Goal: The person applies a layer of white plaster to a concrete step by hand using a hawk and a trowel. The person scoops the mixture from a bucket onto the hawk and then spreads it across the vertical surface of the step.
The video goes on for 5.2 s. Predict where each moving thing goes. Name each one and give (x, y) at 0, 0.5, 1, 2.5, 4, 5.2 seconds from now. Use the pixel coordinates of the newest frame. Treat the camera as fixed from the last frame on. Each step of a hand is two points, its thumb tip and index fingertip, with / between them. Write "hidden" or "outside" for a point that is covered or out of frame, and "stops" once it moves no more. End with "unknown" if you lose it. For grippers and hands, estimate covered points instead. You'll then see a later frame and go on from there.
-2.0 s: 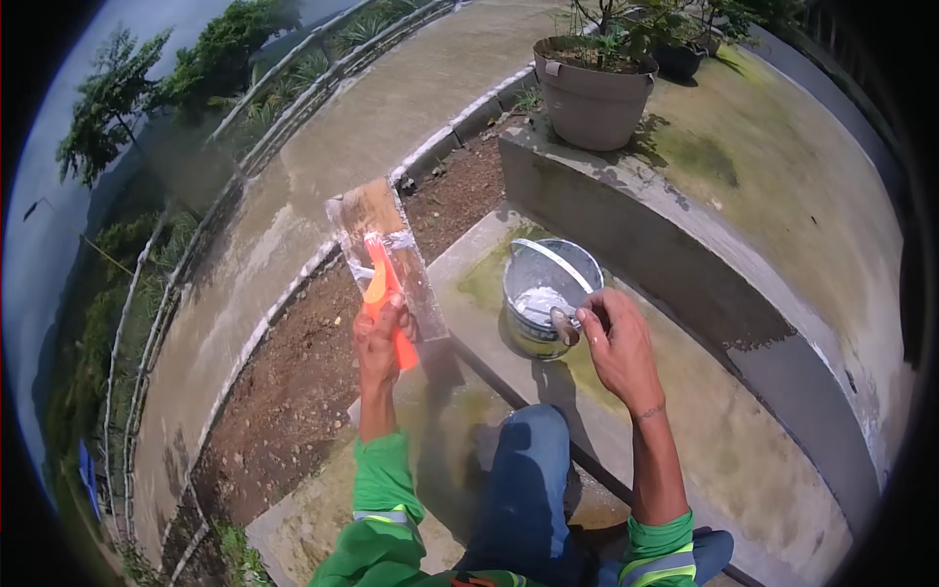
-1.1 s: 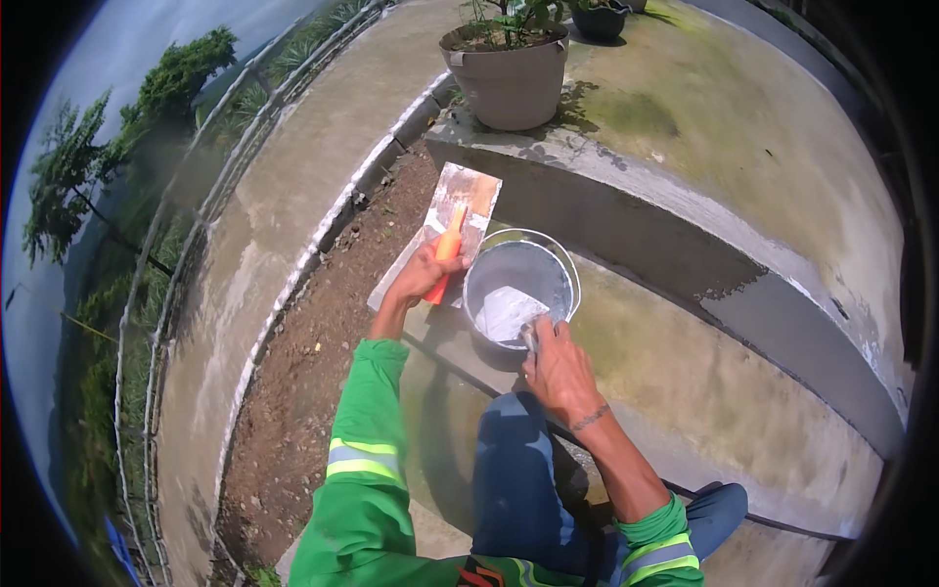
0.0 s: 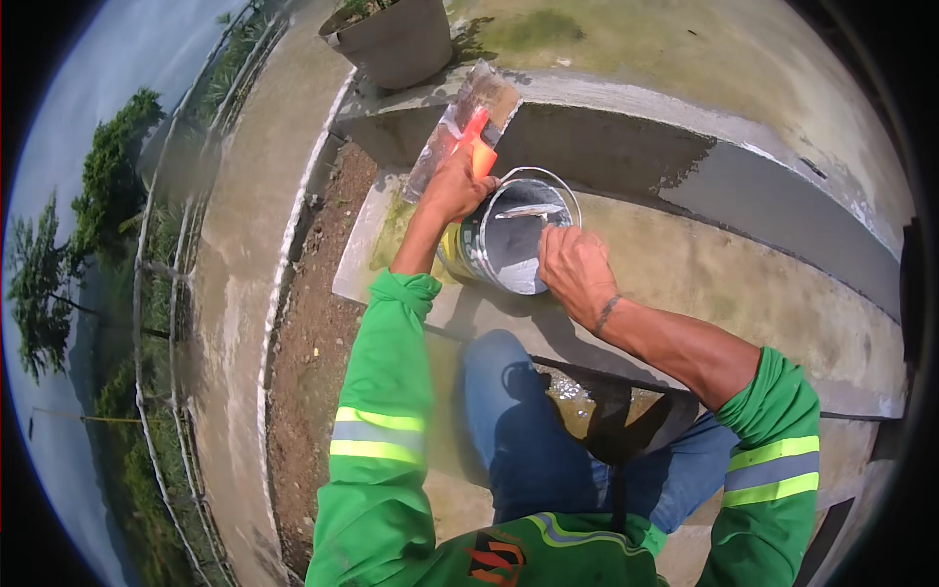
rectangular finishing trowel with orange handle: (462, 132) (463, 140) (425, 159) (421, 181) (426, 181) (433, 182)
pointed metal trowel with wooden handle: (534, 213) (529, 223) (511, 239) (503, 263) (527, 268) (521, 289)
green and yellow plaster bucket: (511, 238) (508, 246) (495, 254) (489, 279) (513, 273) (516, 275)
left hand: (497, 181)/(477, 160) (482, 192)/(465, 173) (445, 207)/(442, 194) (448, 241)/(444, 224) (465, 239)/(457, 224) (466, 239)/(459, 223)
right hand: (571, 262)/(568, 239) (549, 274)/(550, 263) (528, 294)/(526, 277) (533, 307)/(528, 292) (545, 307)/(541, 306) (550, 325)/(547, 316)

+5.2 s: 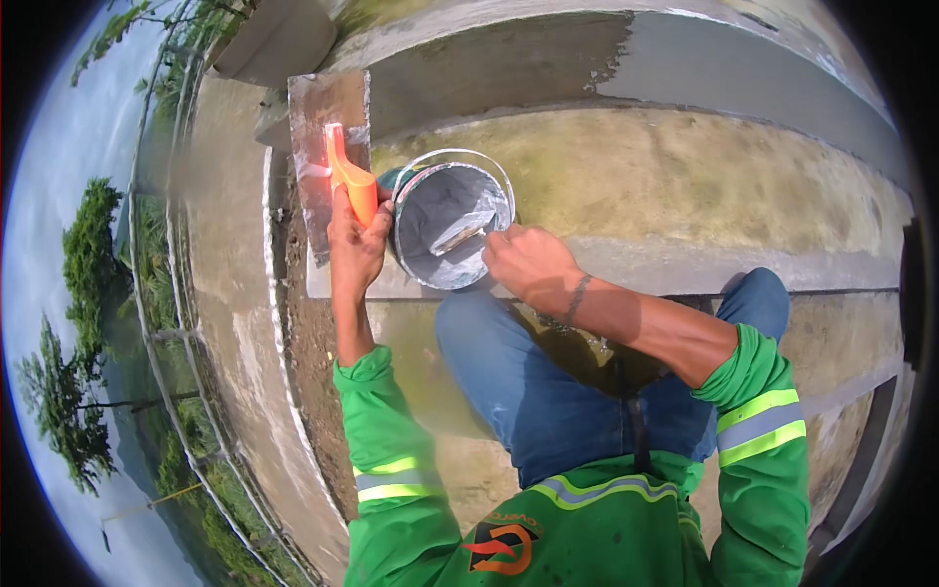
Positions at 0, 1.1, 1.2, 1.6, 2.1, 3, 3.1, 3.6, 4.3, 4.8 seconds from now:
rectangular finishing trowel with orange handle: (333, 161) (348, 146) (351, 146) (353, 146) (374, 136) (339, 159) (338, 159) (317, 171) (329, 170) (336, 168)
pointed metal trowel with wooden handle: (465, 235) (470, 207) (471, 198) (471, 201) (475, 205) (459, 209) (459, 208) (442, 218) (452, 253) (463, 252)
green and yellow plaster bucket: (448, 223) (458, 217) (459, 217) (461, 218) (471, 225) (449, 231) (449, 231) (433, 235) (437, 241) (442, 237)
left hand: (387, 204)/(375, 191) (401, 193)/(387, 182) (402, 194)/(388, 181) (405, 194)/(390, 181) (422, 197)/(399, 173) (402, 206)/(384, 195) (397, 206)/(381, 194) (373, 215)/(361, 201) (382, 218)/(372, 205) (387, 217)/(377, 204)
right hand: (509, 263)/(503, 254) (506, 256)/(502, 243) (502, 251)/(499, 238) (505, 263)/(497, 244) (488, 267)/(488, 254) (501, 259)/(497, 254) (499, 256)/(497, 251) (490, 262)/(491, 258) (503, 273)/(498, 264) (511, 265)/(509, 258)

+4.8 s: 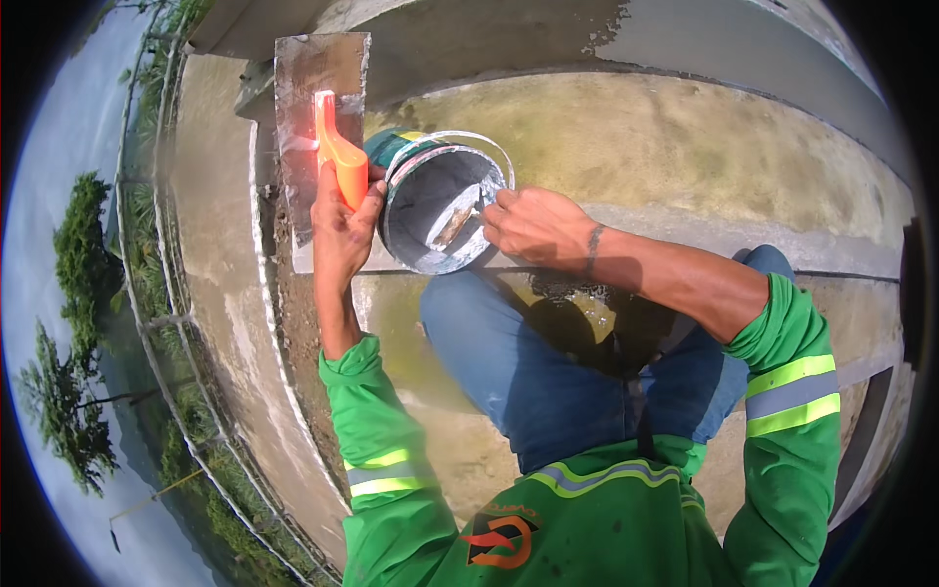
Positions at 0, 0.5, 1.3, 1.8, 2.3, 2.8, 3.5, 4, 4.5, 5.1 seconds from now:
rectangular finishing trowel with orange handle: (321, 135) (351, 103) (343, 115) (369, 102) (381, 96) (400, 91) (491, 69) (475, 84) stops
pointed metal trowel with wooden handle: (459, 219) (475, 153) (469, 203) (478, 190) (478, 200) (489, 174) (531, 157) (536, 166) (536, 168) (534, 176)
green and yellow plaster bucket: (437, 204) (456, 194) (462, 194) (469, 196) (488, 192) (492, 193) (483, 169) (509, 162) (507, 161) (515, 155)
left hand: (378, 184)/(366, 171) (410, 155)/(390, 139) (397, 169)/(383, 154) (417, 165)/(401, 144) (428, 164)/(409, 143) (441, 164)/(419, 131) (508, 133)/(499, 102) (497, 162)/(487, 126) (501, 162)/(485, 125) (503, 155)/(488, 124)
right hand: (510, 232)/(509, 224) (507, 207)/(507, 193) (517, 229)/(515, 222) (517, 225)/(514, 217) (516, 240)/(514, 232) (517, 225)/(520, 216) (540, 182)/(552, 181) (541, 189)/(553, 178) (542, 192)/(552, 182) (543, 201)/(547, 185)

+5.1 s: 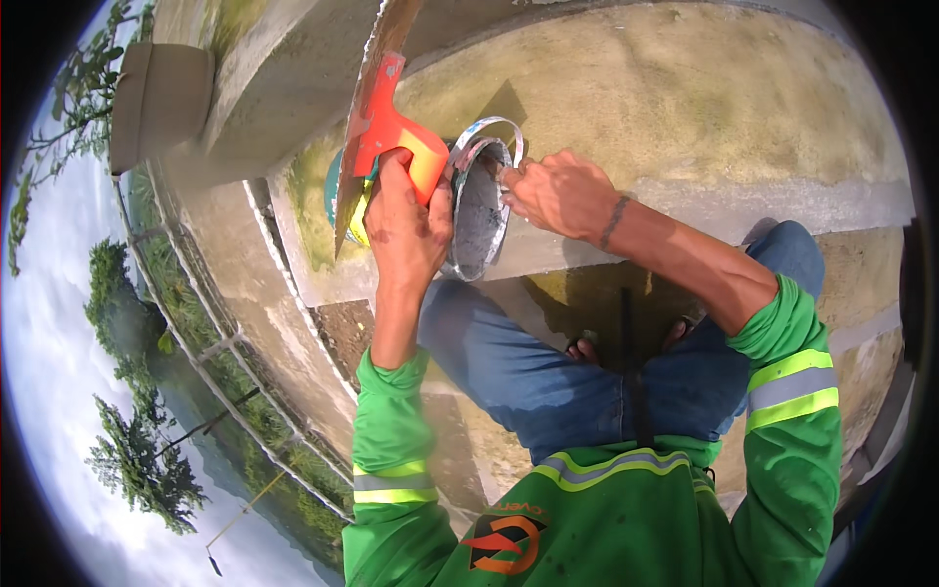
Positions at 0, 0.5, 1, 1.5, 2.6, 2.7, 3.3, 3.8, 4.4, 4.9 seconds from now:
rectangular finishing trowel with orange handle: (373, 112) (370, 118) (371, 116) (368, 130) (361, 140) (345, 144) (236, 250) (239, 346) (282, 277) (269, 272)
pointed metal trowel with wooden handle: (496, 175) (501, 188) (486, 210) (484, 231) (492, 211) (496, 211) (357, 226) (283, 241) (192, 366) (177, 388)
green and yellow plaster bucket: (437, 203) (437, 205) (438, 208) (433, 214) (416, 214) (409, 216) (319, 229) (298, 293) stops
left hand: (443, 179)/(411, 151) (441, 183)/(409, 155) (443, 183)/(411, 152) (440, 195)/(407, 164) (436, 200)/(396, 175) (420, 198)/(389, 185) (271, 237)/(262, 237) (247, 374)/(254, 362) (302, 289)/(296, 234) (287, 293)/(267, 238)
right hand: (511, 204)/(515, 180) (526, 214)/(523, 199) (521, 239)/(520, 229) (515, 258)/(518, 245) (521, 229)/(527, 220) (525, 228)/(533, 218) (432, 193)/(465, 196) (319, 206)/(355, 202) (224, 417)/(190, 402) (224, 438)/(173, 437)

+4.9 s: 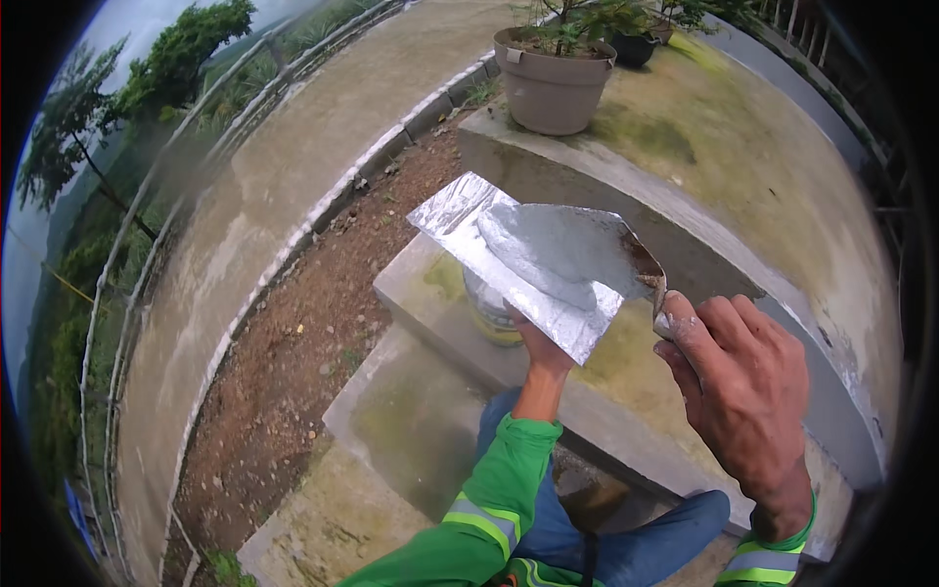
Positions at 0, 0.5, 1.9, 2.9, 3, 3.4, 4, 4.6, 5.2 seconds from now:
rectangular finishing trowel with orange handle: (514, 264) (530, 257) (564, 216) (549, 239) (534, 238) (580, 286) (438, 302) (530, 340) (672, 416)
pointed metal trowel with wooden handle: (584, 252) (631, 226) (726, 289) (695, 358) (711, 335) (691, 236) (605, 248) (583, 259) (561, 270)
left hand: (508, 290)/(544, 254) (513, 286)/(556, 255) (561, 245)/(585, 246) (535, 268)/(567, 280) (526, 269)/(556, 282) (562, 309)/(584, 330) (446, 317)/(462, 333) (520, 364)/(525, 387) (636, 389)/(638, 397)
right hand: (682, 355)/(681, 309) (719, 345)/(727, 305) (740, 368)/(755, 356) (752, 405)/(741, 419) (756, 397)/(742, 412) (721, 327)/(709, 342) (662, 291)/(665, 295) (617, 361)/(603, 339) (678, 434)/(686, 409)

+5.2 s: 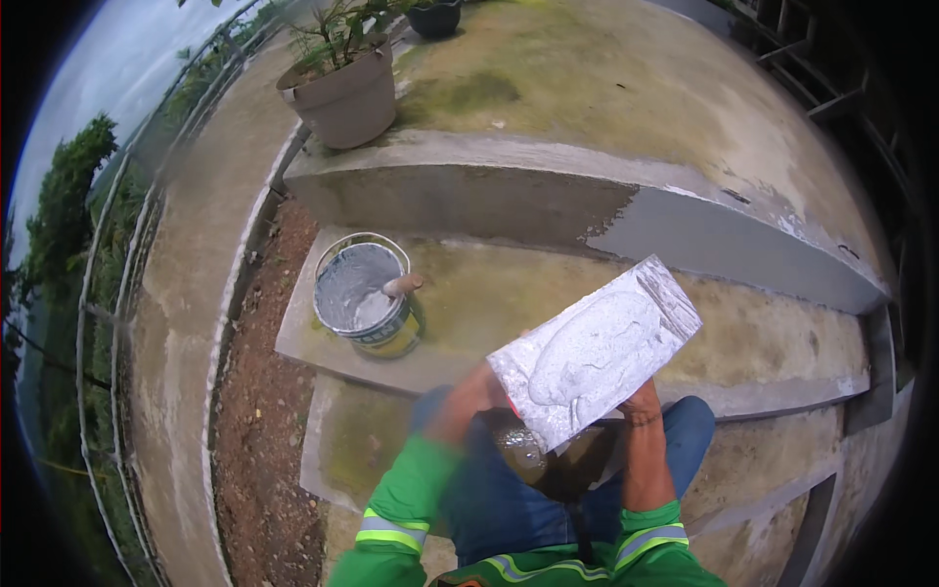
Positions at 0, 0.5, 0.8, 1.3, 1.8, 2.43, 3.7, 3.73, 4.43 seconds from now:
rectangular finishing trowel with orange handle: (594, 352) (630, 350) (642, 362) (676, 376) (673, 386) (668, 399) (570, 284) (575, 279) (579, 205)
green and yellow plaster bucket: (367, 296) (373, 293) (346, 289) stops
left hand: (539, 344)/(553, 348) (434, 329)/(427, 310) (423, 303)/(414, 290) (484, 245)/(455, 219) (482, 232)/(457, 208) (452, 216)/(452, 216) (450, 291)/(441, 284) stops
right hand: (608, 367)/(607, 340) (621, 375)/(623, 355) (635, 384)/(639, 364) (676, 403)/(679, 385) (661, 409)/(671, 391) (660, 418)/(669, 400) (570, 300)/(568, 296) (570, 289)/(568, 287) (581, 205)/(576, 215)

